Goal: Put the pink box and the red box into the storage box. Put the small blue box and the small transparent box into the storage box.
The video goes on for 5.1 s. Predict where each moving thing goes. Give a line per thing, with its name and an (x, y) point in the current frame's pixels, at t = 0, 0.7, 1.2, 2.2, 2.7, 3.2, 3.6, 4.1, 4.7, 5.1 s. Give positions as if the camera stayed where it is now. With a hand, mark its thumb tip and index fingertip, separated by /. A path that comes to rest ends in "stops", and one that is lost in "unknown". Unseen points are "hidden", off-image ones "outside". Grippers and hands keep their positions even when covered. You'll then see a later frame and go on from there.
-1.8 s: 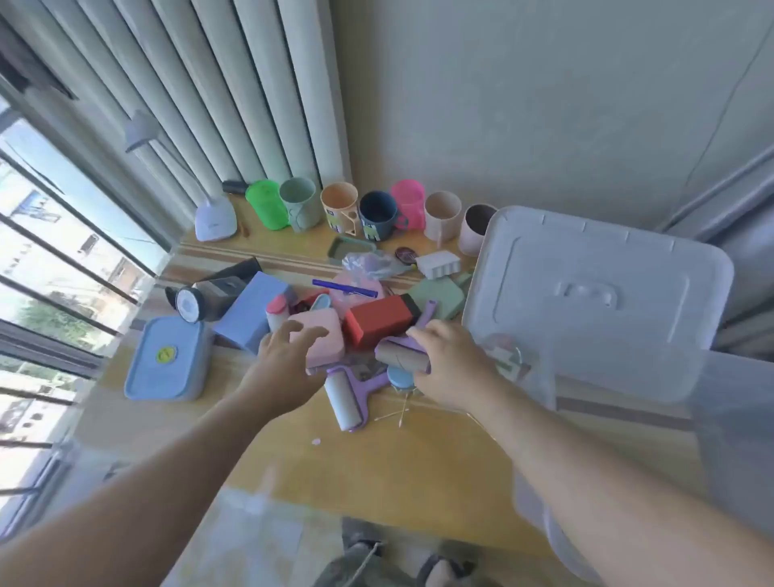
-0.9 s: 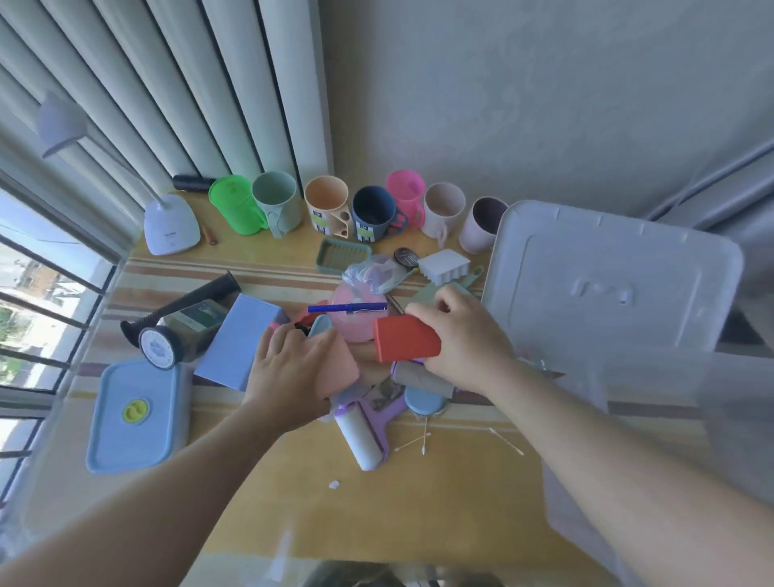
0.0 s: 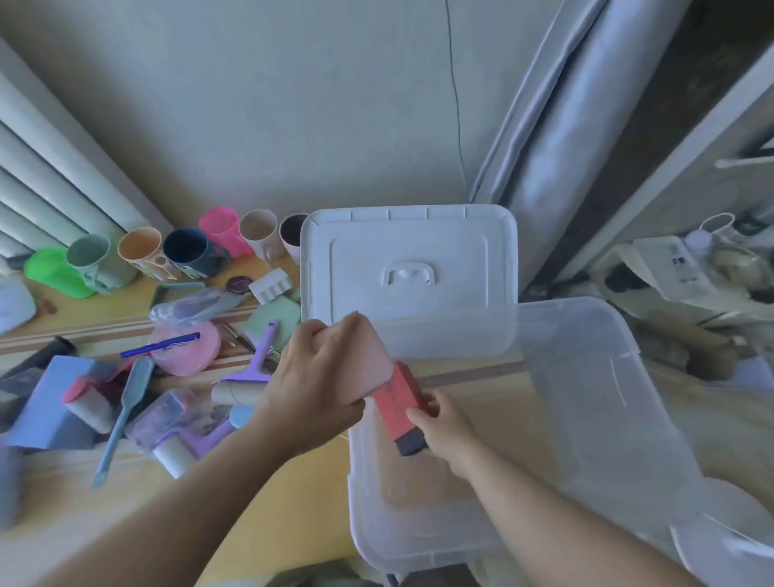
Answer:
pink square box: (360, 359) (444, 423) (443, 470) (450, 465) (435, 388) stops
small blue oval box: (242, 415) (242, 415) (242, 415) (242, 415) (242, 415) (242, 415) (242, 415) (242, 415) (258, 402) (249, 402)
small clear box of colored clips: (163, 418) (163, 418) (163, 418) (163, 418) (163, 418) (163, 418) (163, 418) (160, 412) (138, 419) (156, 442)
left hand: (351, 399)/(359, 318) (424, 460)/(446, 367) (373, 422)/(387, 376) (369, 419)/(389, 392) (371, 419)/(389, 389) (320, 399)/(309, 363) (145, 465)/(151, 409) (172, 442)/(175, 385) (139, 459)/(149, 395) (141, 486)/(168, 417)
right hand: (406, 414)/(414, 405) (455, 475)/(443, 373) (476, 497)/(431, 436) (441, 461)/(444, 430) (455, 391)/(449, 385) (397, 378)/(387, 355) (243, 427)/(232, 401) (277, 418)/(235, 387) (282, 418)/(269, 390) (236, 422)/(264, 384)

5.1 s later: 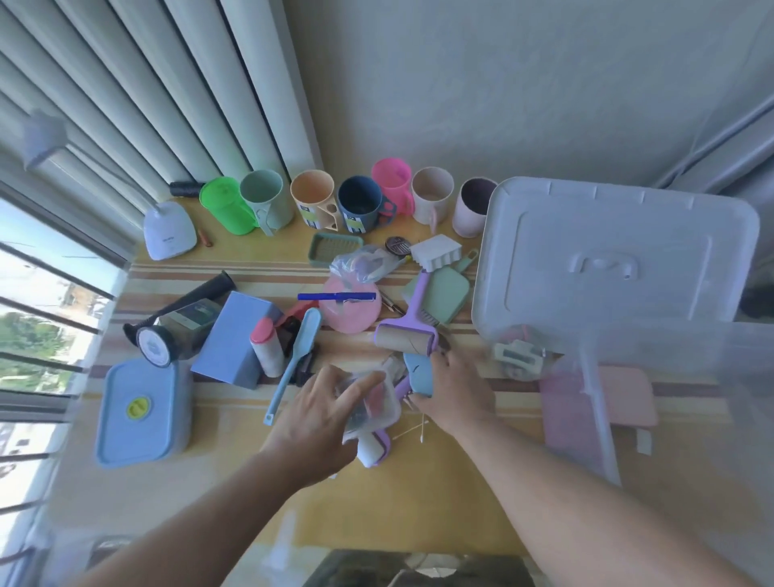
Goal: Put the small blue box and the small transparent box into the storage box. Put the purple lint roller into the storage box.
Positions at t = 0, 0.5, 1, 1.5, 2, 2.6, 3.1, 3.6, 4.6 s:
small blue oval box: (420, 374) (459, 460) (571, 393) (744, 414) (741, 434) (717, 451) (648, 453) (646, 452) hidden
small clear box of colored clips: (369, 405) (390, 413) (475, 386) (723, 423) (695, 494) (678, 504) (644, 500) (618, 501) (618, 501)
purple lint roller with white roll: (374, 447) (374, 447) (374, 447) (374, 447) (374, 447) (374, 447) (374, 447) (374, 447) (376, 425)
left hand: (343, 445)/(373, 380) (382, 460)/(390, 393) (499, 428)/(495, 323) (719, 468)/(705, 405) (714, 530)/(687, 445) (650, 522)/(714, 478) (628, 520)/(666, 485) (673, 473)/(684, 449) (393, 458)/(371, 395)
right hand: (409, 394)/(433, 358) (463, 491)/(471, 440) (566, 425)/(568, 386) (758, 428)/(761, 431) (754, 439)/(751, 434) (730, 460)/(726, 446) (667, 470)/(660, 454) (680, 481)/(657, 444) (432, 353)/(407, 318)

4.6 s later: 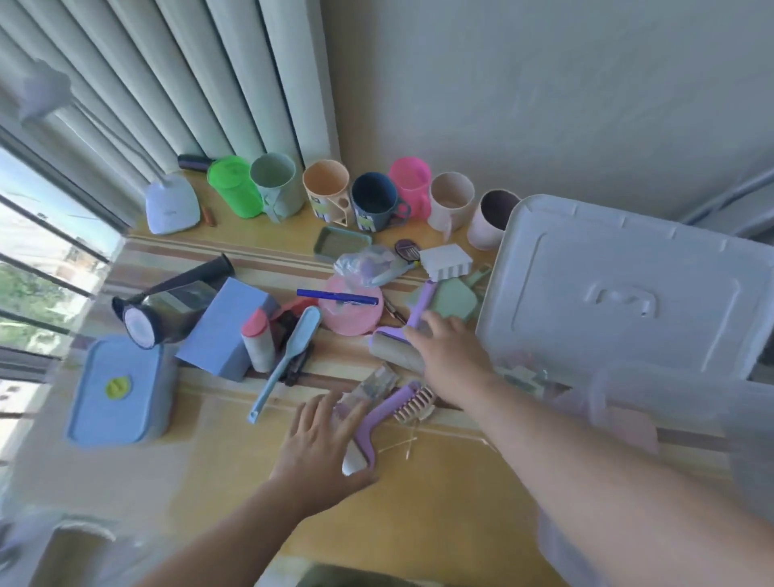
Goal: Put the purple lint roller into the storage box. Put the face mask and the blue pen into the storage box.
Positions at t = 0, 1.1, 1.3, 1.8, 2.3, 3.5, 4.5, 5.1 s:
purple lint roller with white roll: (362, 438) (334, 406) (347, 410) (748, 465) (728, 528) (659, 452) (675, 455) (675, 455)
purple lint roller with brownish roll: (400, 343) (400, 381) (395, 349) (719, 494) (609, 524) (594, 518) stops
face mask in clear wrapper: (370, 266) (370, 266) (370, 266) (370, 266) (370, 266) (370, 266) (370, 266) (348, 238)
left hand: (375, 476)/(361, 405) (325, 418)/(339, 398) (345, 411)/(352, 403) (771, 471)/outside (756, 553)/(762, 525) (624, 533)/(638, 497) (362, 300)/(355, 242) (326, 266)/(331, 242)
right hand: (429, 370)/(409, 329) (431, 389)/(420, 365) (440, 370)/(431, 350) outside (703, 566)/(679, 544) (711, 477)/(711, 473) (442, 366)/(435, 330) (397, 343)/(392, 312)

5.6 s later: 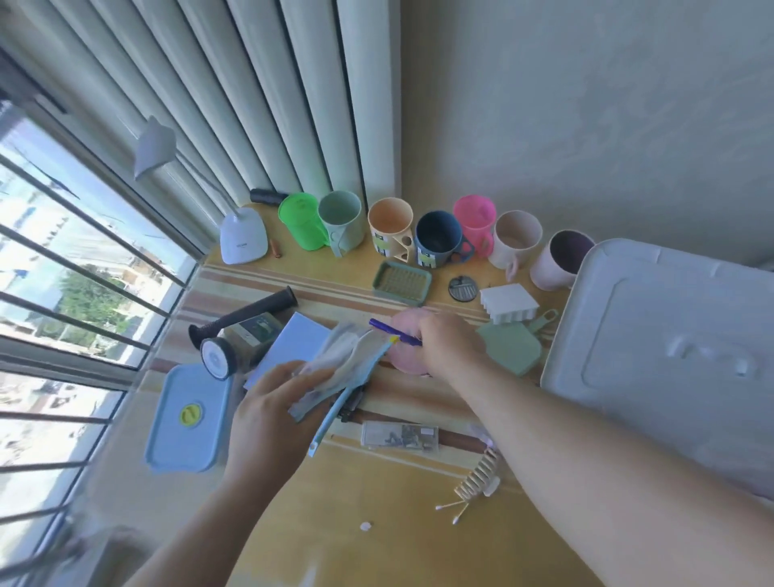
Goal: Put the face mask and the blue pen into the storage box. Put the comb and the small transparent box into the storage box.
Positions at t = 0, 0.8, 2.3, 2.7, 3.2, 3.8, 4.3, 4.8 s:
face mask in clear wrapper: (345, 362) outside outside outside outside stops
blue pen: (395, 332) outside outside stops
cream hair claw clip: (478, 474) (478, 474) (478, 474) (478, 474) (478, 465) (478, 455) (423, 463) (462, 426)
round transparent container: hidden hidden hidden hidden hidden hidden (535, 419) (617, 456)
left hand: (325, 404)/(330, 378) outside outside/(767, 552) outside/(713, 550) (670, 571)/(660, 514) (471, 495)/(496, 454) (404, 487)/(429, 444) (479, 462)/(483, 414)
right hand: (410, 349)/(417, 347) outside outside outside outside (543, 439)/(525, 404) (529, 455)/(539, 396) (627, 544)/(669, 417)

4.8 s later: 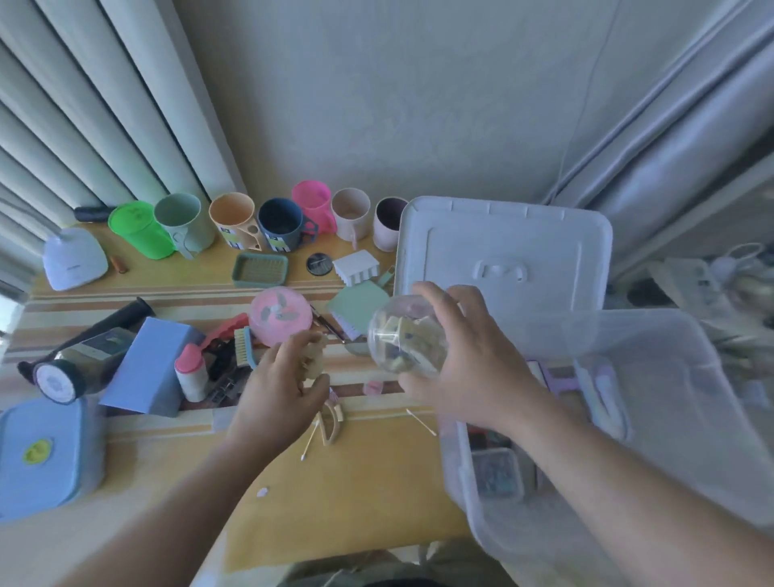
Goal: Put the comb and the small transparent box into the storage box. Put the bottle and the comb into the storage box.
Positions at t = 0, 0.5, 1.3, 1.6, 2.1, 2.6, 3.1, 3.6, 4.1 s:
cream hair claw clip: (311, 361) (586, 401) (607, 425) (608, 402) (567, 389) stops
round transparent container: (408, 338) (637, 453) (624, 457) stops
tan hair claw clip: (329, 420) (329, 420) (329, 420) (329, 420) (329, 420) (329, 420) (321, 413) (330, 374) (601, 391)
red lint roller with white roll: (193, 370) (193, 370) (193, 370) (193, 370) (193, 370) (193, 370) (197, 364) (223, 361) (470, 335)
left hand: (325, 381)/(320, 343) (604, 421)/(605, 383) (663, 448)/(618, 413) (609, 438)/(588, 398) (524, 463)/(518, 420) (318, 432)/(309, 401) (209, 378)/(186, 350) (235, 374)/(216, 353) (488, 333)/(467, 316)
right hand: (401, 382)/(411, 292) (664, 483)/(635, 430) (630, 463)/(613, 425) (622, 418)/(624, 402) (559, 416)/(569, 383) (424, 404)/(410, 380) (310, 416)/(327, 393) (323, 386)/(335, 374) (595, 414)/(607, 395)

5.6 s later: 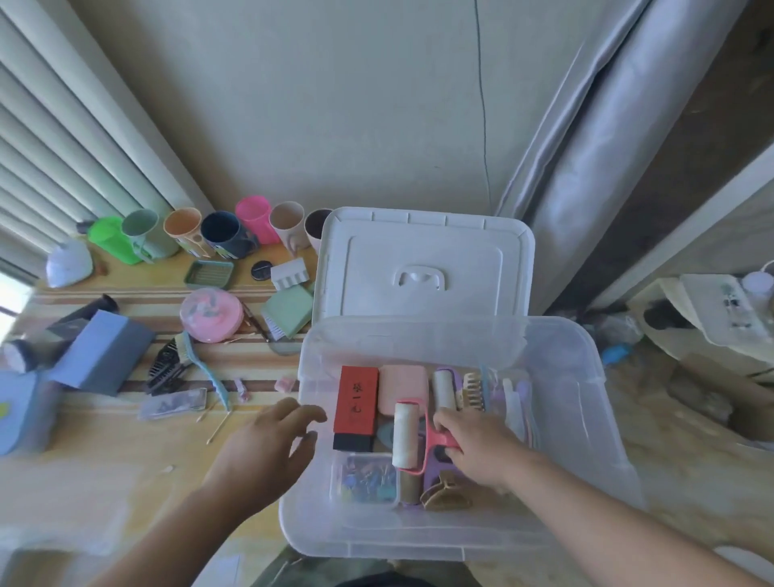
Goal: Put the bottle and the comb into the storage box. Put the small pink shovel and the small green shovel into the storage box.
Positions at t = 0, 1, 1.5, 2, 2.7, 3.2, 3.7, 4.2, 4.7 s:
red lint roller with white roll: (411, 436) (403, 418) stops
round pink dustpan: (212, 315) (212, 315) (215, 312) (182, 321) (153, 322) (188, 322) (396, 421) (400, 452) (371, 467)
small green dustpan: (289, 310) (289, 310) (282, 306) (253, 326) (233, 313) (258, 315) (471, 441) (460, 438) (466, 432)
small green hand brush: hidden (270, 325) (270, 325) (250, 324) (216, 324) (238, 331) (261, 339) stops
left hand: (313, 436)/(322, 421) (194, 342)/(197, 302) (215, 336)/(213, 283) (185, 349)/(181, 293) (158, 355)/(141, 289) (189, 369)/(174, 280) (394, 483)/(402, 375) (399, 507)/(415, 409) (372, 510)/(366, 405)
right hand: (447, 448)/(445, 437) (236, 342)/(231, 318) (280, 328)/(286, 293) (273, 356)/(260, 329) (253, 301)/(250, 298) (309, 310)/(297, 313) (518, 447)/(511, 434) (473, 462)/(462, 409) (367, 512)/(375, 441)

